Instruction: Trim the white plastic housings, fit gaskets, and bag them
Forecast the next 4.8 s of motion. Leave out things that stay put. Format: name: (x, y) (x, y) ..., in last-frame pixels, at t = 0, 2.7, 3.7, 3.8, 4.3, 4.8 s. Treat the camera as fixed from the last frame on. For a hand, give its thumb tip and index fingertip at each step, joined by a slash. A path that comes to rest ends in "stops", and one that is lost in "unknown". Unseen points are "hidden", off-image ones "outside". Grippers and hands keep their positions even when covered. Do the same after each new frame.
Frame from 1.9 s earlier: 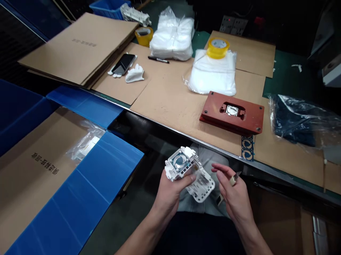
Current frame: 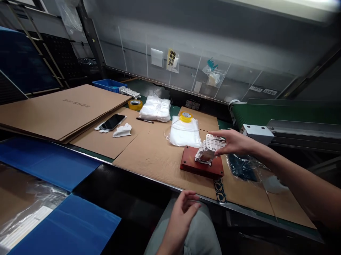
white plastic housing: (210, 148) hidden outside outside outside (174, 241)
clear plastic bag: hidden (204, 166) (218, 227) (214, 222) (198, 226) (176, 233)
cream and black utility knife: hidden (197, 169) (223, 226) (218, 244) outside (205, 252)
right hand: (214, 153)/(206, 137) (180, 169)/(184, 167) (208, 226)/(199, 221) (206, 247)/(194, 245) outside outside

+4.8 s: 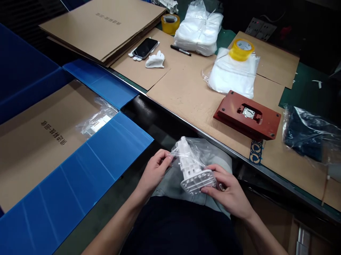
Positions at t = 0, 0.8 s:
white plastic housing: (192, 167) (183, 159)
clear plastic bag: (194, 163) (184, 165)
cream and black utility knife: (221, 186) (203, 181)
left hand: (176, 156)/(173, 164) (154, 153)/(162, 156)
right hand: (203, 188)/(203, 187) (188, 178)/(186, 180)

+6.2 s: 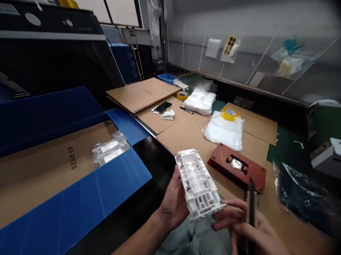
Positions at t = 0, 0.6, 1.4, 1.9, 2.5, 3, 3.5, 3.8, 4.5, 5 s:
white plastic housing: (198, 184) (200, 233) (200, 227) (196, 220) (200, 218) (201, 220) (207, 216) (206, 216) (202, 211) (201, 219)
cream and black utility knife: hidden (224, 212) (216, 206) (222, 207) (233, 222) (233, 221) (236, 211) (236, 210) (227, 215) (227, 213)
left hand: (180, 165)/(203, 169) (188, 205)/(205, 214) (184, 213)/(196, 212) (187, 200)/(199, 200) (187, 198)/(203, 200) (189, 199)/(203, 202) (206, 237)/(208, 217) (207, 239)/(209, 220) (205, 235)/(204, 218) (193, 200)/(196, 197)

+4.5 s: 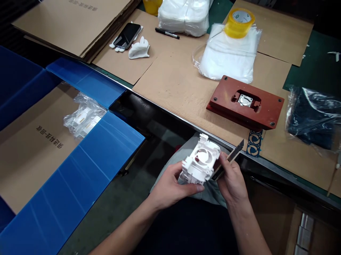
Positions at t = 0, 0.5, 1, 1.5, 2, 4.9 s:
white plastic housing: (200, 163) (200, 169) (179, 163) (177, 166) (192, 158) hidden
cream and black utility knife: (228, 160) (229, 159) (238, 164) (231, 164) (225, 159) (210, 177)
left hand: (205, 187)/(203, 169) (188, 156)/(192, 150) (168, 150)/(198, 158) (166, 149)/(201, 153) (191, 162)/(185, 141) unknown
right hand: (221, 153)/(213, 152) (217, 154)/(207, 154) (227, 157)/(212, 159) (221, 157)/(211, 160) (209, 164)/(206, 152) (218, 184)/(213, 176)

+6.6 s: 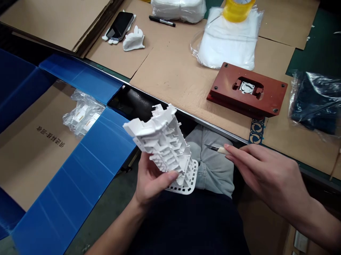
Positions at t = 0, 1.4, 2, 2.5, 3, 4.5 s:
white plastic housing: (164, 147) (195, 166) (193, 162) (168, 145) (156, 138) (149, 136)
cream and black utility knife: (225, 151) (210, 160) (213, 157) (222, 147) (214, 164) (207, 173)
left hand: (179, 170)/(164, 135) (185, 161)/(204, 153) (178, 153)/(198, 146) (177, 146)/(170, 130) (173, 143)/(158, 121) (171, 141)/(149, 118)
right hand: (234, 161)/(228, 149) (208, 220)/(189, 196) (209, 185)/(196, 173) (219, 149)/(218, 139) (202, 168)/(207, 148) (190, 178)/(195, 161)

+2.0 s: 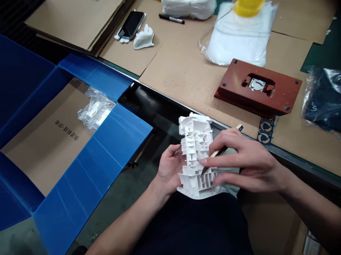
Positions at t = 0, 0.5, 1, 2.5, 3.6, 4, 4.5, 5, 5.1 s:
white plastic housing: (198, 156) (175, 139) (163, 131) (157, 130) (199, 178) (198, 189) (199, 191) (205, 189) (207, 188)
cream and black utility knife: (220, 150) (228, 143) (219, 158) (212, 167) (271, 146) (257, 136) (256, 138) (243, 151) (236, 153)
left hand: (184, 147)/(203, 141) (183, 140)/(176, 125) (180, 137)/(165, 115) (178, 135)/(157, 112) (178, 140)/(210, 154) (175, 140)/(221, 165) (182, 145)/(221, 167) (190, 148)/(219, 165) (193, 148)/(217, 159)
right hand: (215, 177)/(202, 164) (225, 145)/(224, 135) (207, 162)/(213, 143) (196, 171)/(201, 156) (237, 154)/(234, 137) (224, 164)/(218, 141) (225, 166)/(219, 143) (227, 158)/(226, 151) (219, 157)/(219, 153)

